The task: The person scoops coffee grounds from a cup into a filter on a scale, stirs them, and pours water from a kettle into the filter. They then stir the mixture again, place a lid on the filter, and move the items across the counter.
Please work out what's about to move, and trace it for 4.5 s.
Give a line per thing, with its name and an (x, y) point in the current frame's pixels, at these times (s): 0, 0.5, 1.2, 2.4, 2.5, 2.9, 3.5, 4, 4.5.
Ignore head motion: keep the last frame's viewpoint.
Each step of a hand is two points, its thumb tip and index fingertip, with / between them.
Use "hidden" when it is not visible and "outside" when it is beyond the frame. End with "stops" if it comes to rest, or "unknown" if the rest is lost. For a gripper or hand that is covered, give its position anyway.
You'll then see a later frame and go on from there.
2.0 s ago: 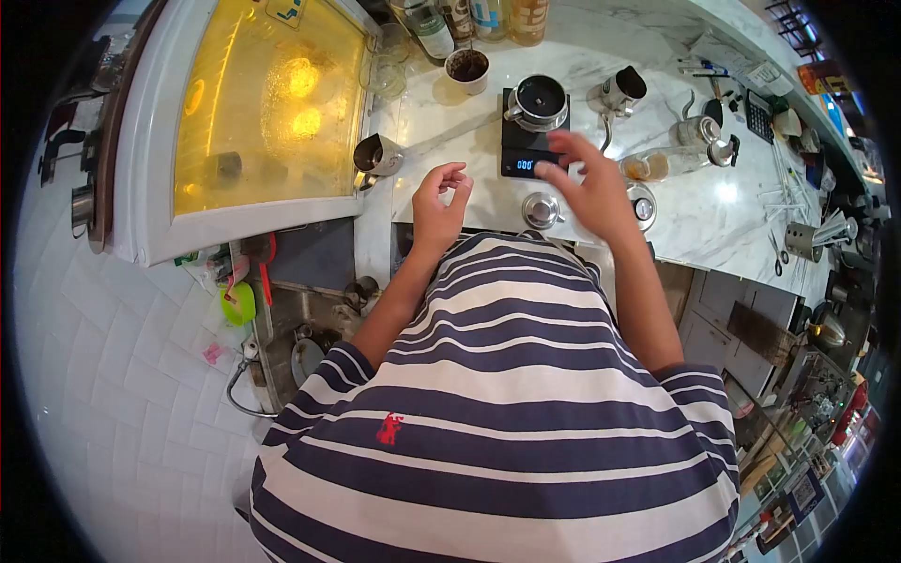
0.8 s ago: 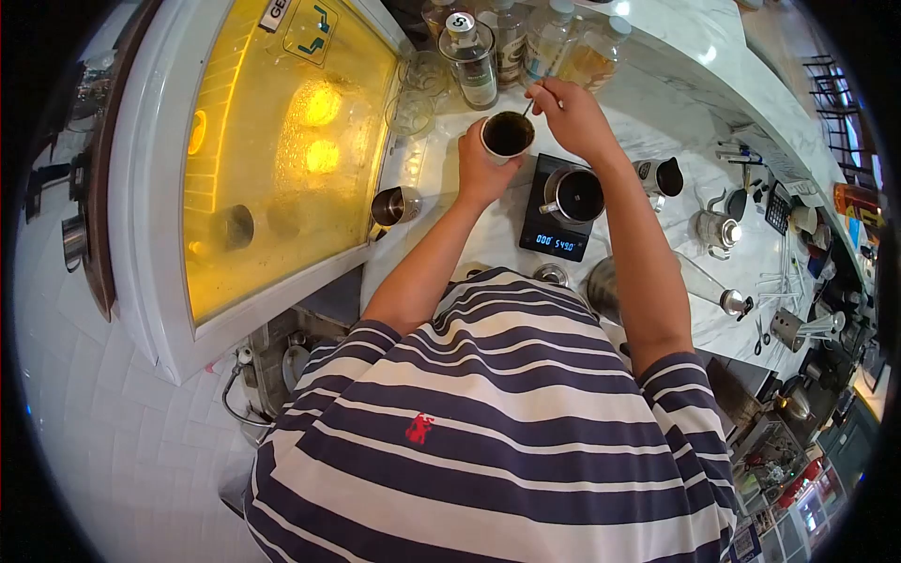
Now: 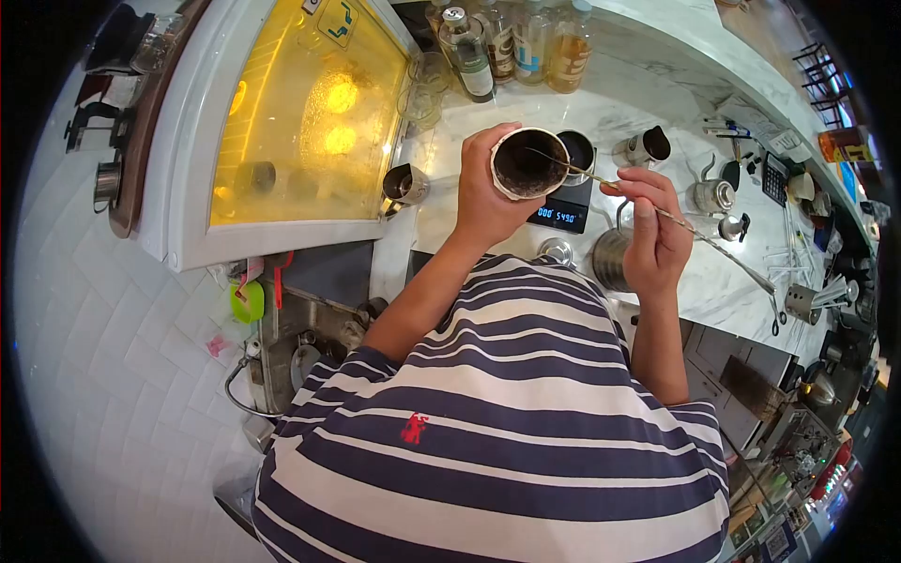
white paper cup of coffee grounds: (529, 163) (548, 199) (552, 206) (553, 187) (554, 186) (548, 183) (486, 153) (496, 156) (497, 155)
long twisted metal bar spoon: (650, 205) (668, 246) (668, 243) (660, 208) (661, 207) (661, 195) (672, 178) (648, 178) (635, 179)
left hand: (542, 188)/(511, 129) (560, 211)/(535, 151) (562, 218)/(544, 161) (558, 206)/(539, 146) (559, 205)/(540, 145) (553, 211)/(531, 153) (509, 170)/(471, 141) (513, 171)/(480, 143) (501, 187)/(473, 165)
right hand: (634, 196)/(619, 184) (662, 240)/(640, 226) (663, 237)/(635, 228) (664, 203)/(636, 195) (665, 201)/(638, 193) (683, 193)/(656, 188) (679, 174)/(657, 166) (633, 167)/(619, 164) (621, 173)/(612, 168)

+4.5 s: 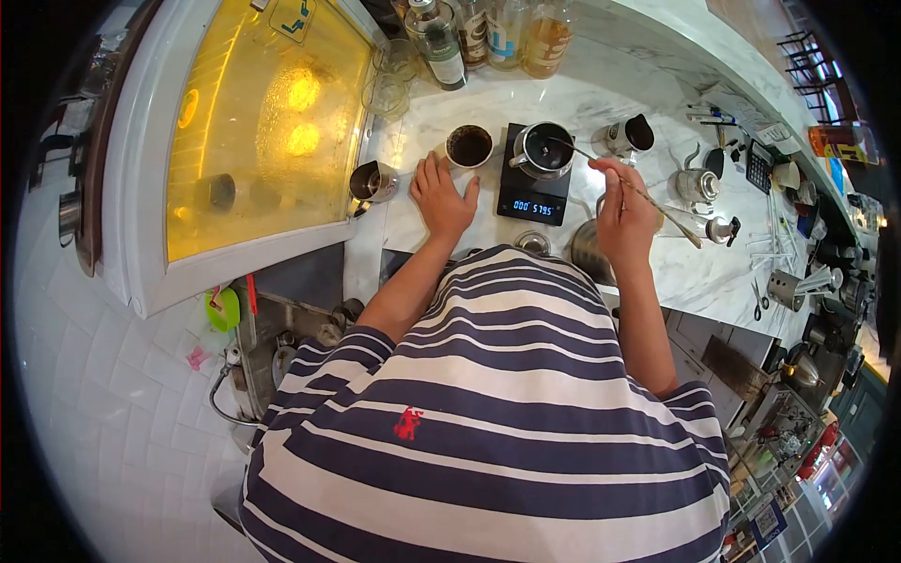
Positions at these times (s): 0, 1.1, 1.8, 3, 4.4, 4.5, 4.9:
right hand: (605, 172)/(595, 166) (593, 177)/(584, 168) (609, 172)/(597, 164) (596, 173)/(588, 165) (597, 173)/(592, 165) (585, 173)/(580, 165) (587, 177)/(580, 169)

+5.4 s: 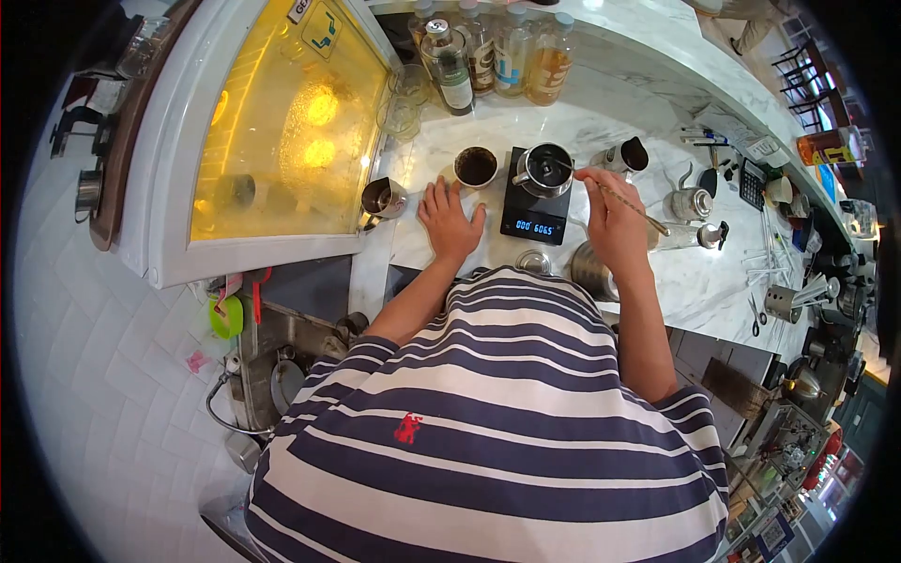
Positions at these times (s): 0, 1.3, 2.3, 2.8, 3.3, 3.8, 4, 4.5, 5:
right hand: (588, 182)/(581, 175) (586, 186)/(582, 179) (602, 194)/(595, 188) (594, 197)/(587, 190) (598, 192)/(593, 186) (596, 193)/(590, 187) (594, 189)/(588, 182) (602, 187)/(595, 182) (590, 189)/(582, 183)

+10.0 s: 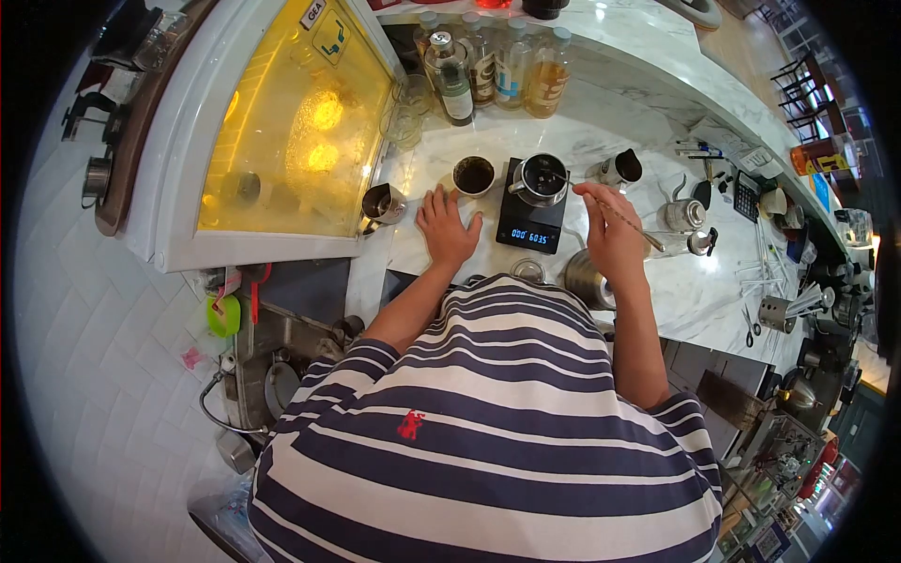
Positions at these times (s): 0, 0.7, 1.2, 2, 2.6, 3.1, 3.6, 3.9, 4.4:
white paper cup of coffee grounds: (473, 176) (473, 176) (473, 176) (473, 176) (476, 177) (476, 159) (489, 179) (492, 183) (496, 192)
long twisted metal bar spoon: (601, 203) (603, 204) (607, 198) (633, 201) (634, 198) (603, 169) (608, 211) (608, 218) (615, 234)
left hand: (478, 216)/(454, 191) (478, 216)/(454, 190) (477, 216)/(452, 190) (478, 217)/(453, 191) (490, 195)/(458, 161) (491, 175)/(457, 140) (505, 201)/(462, 145) (511, 207)/(468, 150) (507, 212)/(470, 155)
right hand: (587, 196)/(579, 189) (590, 199)/(583, 192) (594, 192)/(587, 187) (627, 193)/(614, 189) (640, 195)/(620, 189) (593, 161)/(576, 160) (605, 201)/(577, 196) (606, 210)/(581, 201) (610, 224)/(583, 216)

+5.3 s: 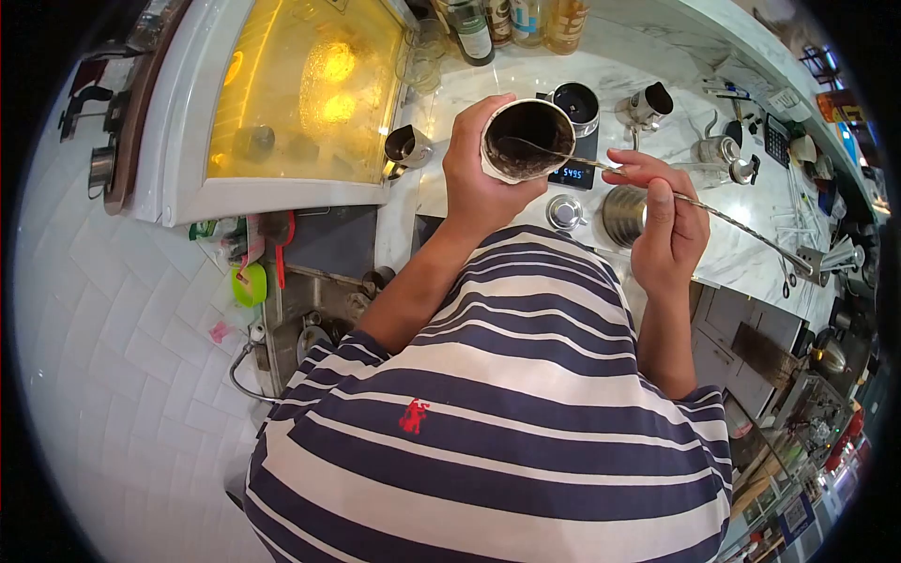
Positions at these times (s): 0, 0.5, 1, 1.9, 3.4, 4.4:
white paper cup of coffee grounds: (528, 141) (540, 155) (548, 143) (542, 156) (510, 119) (508, 124)
long twisted metal bar spoon: (657, 190) (657, 207) (664, 186) (708, 147) (690, 150) (622, 155)
left hand: (542, 169)/(506, 102) (542, 182)/(525, 107) (550, 169)/(538, 99) (556, 177)/(523, 127) (521, 142)/(494, 88) (515, 150)/(485, 81)
right hand: (655, 176)/(618, 171) (667, 201)/(631, 189) (689, 185)/(658, 175) (736, 155)/(712, 145) (708, 158)/(688, 140) (610, 141)/(583, 136)

